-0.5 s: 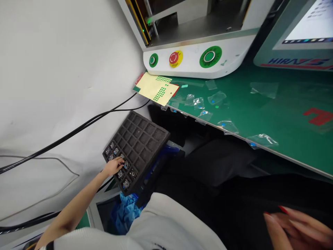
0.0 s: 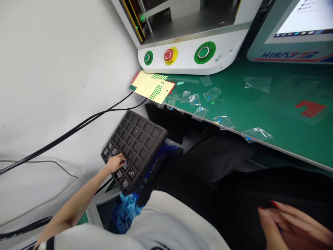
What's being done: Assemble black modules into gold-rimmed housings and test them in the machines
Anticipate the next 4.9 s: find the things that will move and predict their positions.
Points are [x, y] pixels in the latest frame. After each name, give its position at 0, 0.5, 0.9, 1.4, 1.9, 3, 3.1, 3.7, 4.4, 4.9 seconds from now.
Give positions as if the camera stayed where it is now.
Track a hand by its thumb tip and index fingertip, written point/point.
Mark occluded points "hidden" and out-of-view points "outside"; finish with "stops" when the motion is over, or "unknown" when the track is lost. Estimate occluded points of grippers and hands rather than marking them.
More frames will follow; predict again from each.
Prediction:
black module in gold-rimmed housing: [125, 165] [125, 165] [125, 165] [125, 165] [125, 165] [133, 158] [158, 172] hidden hidden hidden
clear film with blue tab: hidden [137, 158] [270, 170] [290, 160] [311, 149] stops
left hand: [126, 163]/[126, 161] [137, 157]/[135, 158] [262, 157]/[262, 163] [308, 141]/[317, 143] [277, 165]/[309, 158] [136, 157]/[131, 149] [155, 160]/[150, 149] [253, 227]/[271, 231] outside/[264, 226] unknown

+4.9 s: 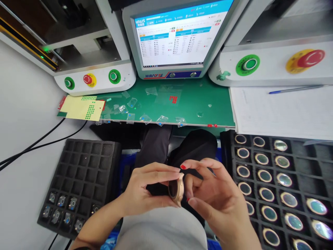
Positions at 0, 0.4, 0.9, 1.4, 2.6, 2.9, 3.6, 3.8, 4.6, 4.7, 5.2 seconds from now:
black module in gold-rimmed housing: [177, 190] [181, 188] [180, 183] [179, 179] [148, 182] [147, 177] [153, 178] [162, 185] [175, 189] [177, 189] [181, 192]
left hand: [181, 208]/[185, 175] [183, 207]/[190, 178] [182, 204]/[191, 176] [182, 204]/[189, 174] [160, 165]/[163, 178] [155, 162]/[164, 176] [163, 175]/[171, 181] [172, 190]/[184, 188] [184, 197]/[197, 190] [187, 198]/[197, 192] [188, 200]/[197, 197]
right hand: [190, 195]/[200, 166] [191, 194]/[199, 164] [189, 192]/[198, 162] [186, 190]/[198, 161] [191, 175]/[196, 163] [190, 175]/[193, 164] [187, 181]/[192, 167] [177, 187]/[178, 167] [188, 185]/[180, 175] [189, 187]/[180, 177] [193, 189]/[186, 178]

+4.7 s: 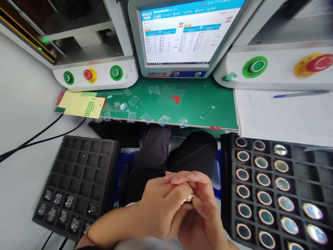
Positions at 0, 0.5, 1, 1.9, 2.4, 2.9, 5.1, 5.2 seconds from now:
black module in gold-rimmed housing: [187, 199] [190, 202] [182, 190] [156, 98] [156, 104] stops
black module in gold-rimmed housing: [93, 209] [93, 209] [93, 209] hidden hidden hidden [96, 201] [111, 193]
left hand: [192, 205]/[202, 198] [194, 207]/[202, 203] [182, 186]/[190, 195] [160, 97]/[160, 97] [179, 118]/[182, 116] [225, 188]/[238, 187] [103, 201]/[97, 196] [117, 190]/[109, 185]
right hand: [194, 192]/[186, 182] [198, 194]/[192, 184] [210, 190]/[201, 168] [211, 173]/[221, 168] [239, 173]/[262, 179] [223, 184]/[261, 196] unknown

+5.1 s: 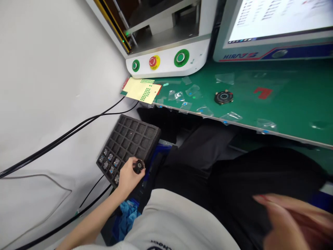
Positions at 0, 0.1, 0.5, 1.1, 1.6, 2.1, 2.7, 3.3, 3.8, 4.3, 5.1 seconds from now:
black module in gold-rimmed housing: [138, 166] [155, 165] [268, 198] [280, 231] [279, 221] [279, 217] [282, 218] [285, 224] [260, 191] [248, 192] [292, 224]
left hand: [141, 169]/[139, 163] [157, 166]/[153, 158] [265, 203]/[260, 178] outside/[266, 205] [273, 233]/[332, 218] [270, 224]/[317, 213] [273, 226]/[327, 217] [272, 234]/outside [255, 183]/[282, 197] [259, 184]/[254, 196] [289, 233]/outside

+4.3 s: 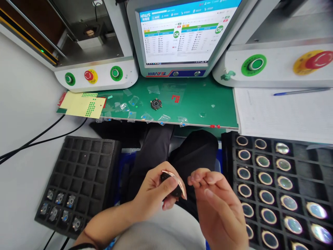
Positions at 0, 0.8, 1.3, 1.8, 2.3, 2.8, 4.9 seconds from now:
black module in gold-rimmed housing: [156, 104] [156, 104] [156, 104] [156, 104] [156, 104] [156, 104] [153, 86]
black module in gold-rimmed housing: [174, 185] [193, 199] [200, 208] [197, 202] [195, 199] [197, 159] hidden
left hand: [176, 176]/[179, 186] [194, 207]/[210, 194] [202, 211]/[213, 209] [194, 177]/[205, 205] [194, 177]/[199, 205] [182, 133]/[186, 145] [162, 89]/[161, 89]
right hand: [206, 186]/[206, 185] [197, 194]/[195, 192] [207, 198]/[206, 203] [192, 217]/[238, 201] [196, 216]/[231, 199] [192, 168]/[222, 159] unknown

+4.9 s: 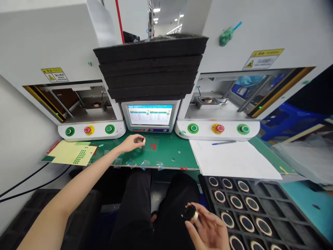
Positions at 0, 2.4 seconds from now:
black module in gold-rimmed housing: [139, 140] [126, 142]
left hand: [146, 143]/[145, 142] [124, 140]/[128, 139]

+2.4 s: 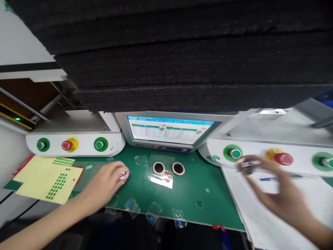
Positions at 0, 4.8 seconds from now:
black module in gold-rimmed housing: [123, 176] [74, 107]
gold-rimmed watch assembly: [159, 168] [144, 185]
left hand: [119, 172]/[125, 169] [148, 190]/[146, 180]

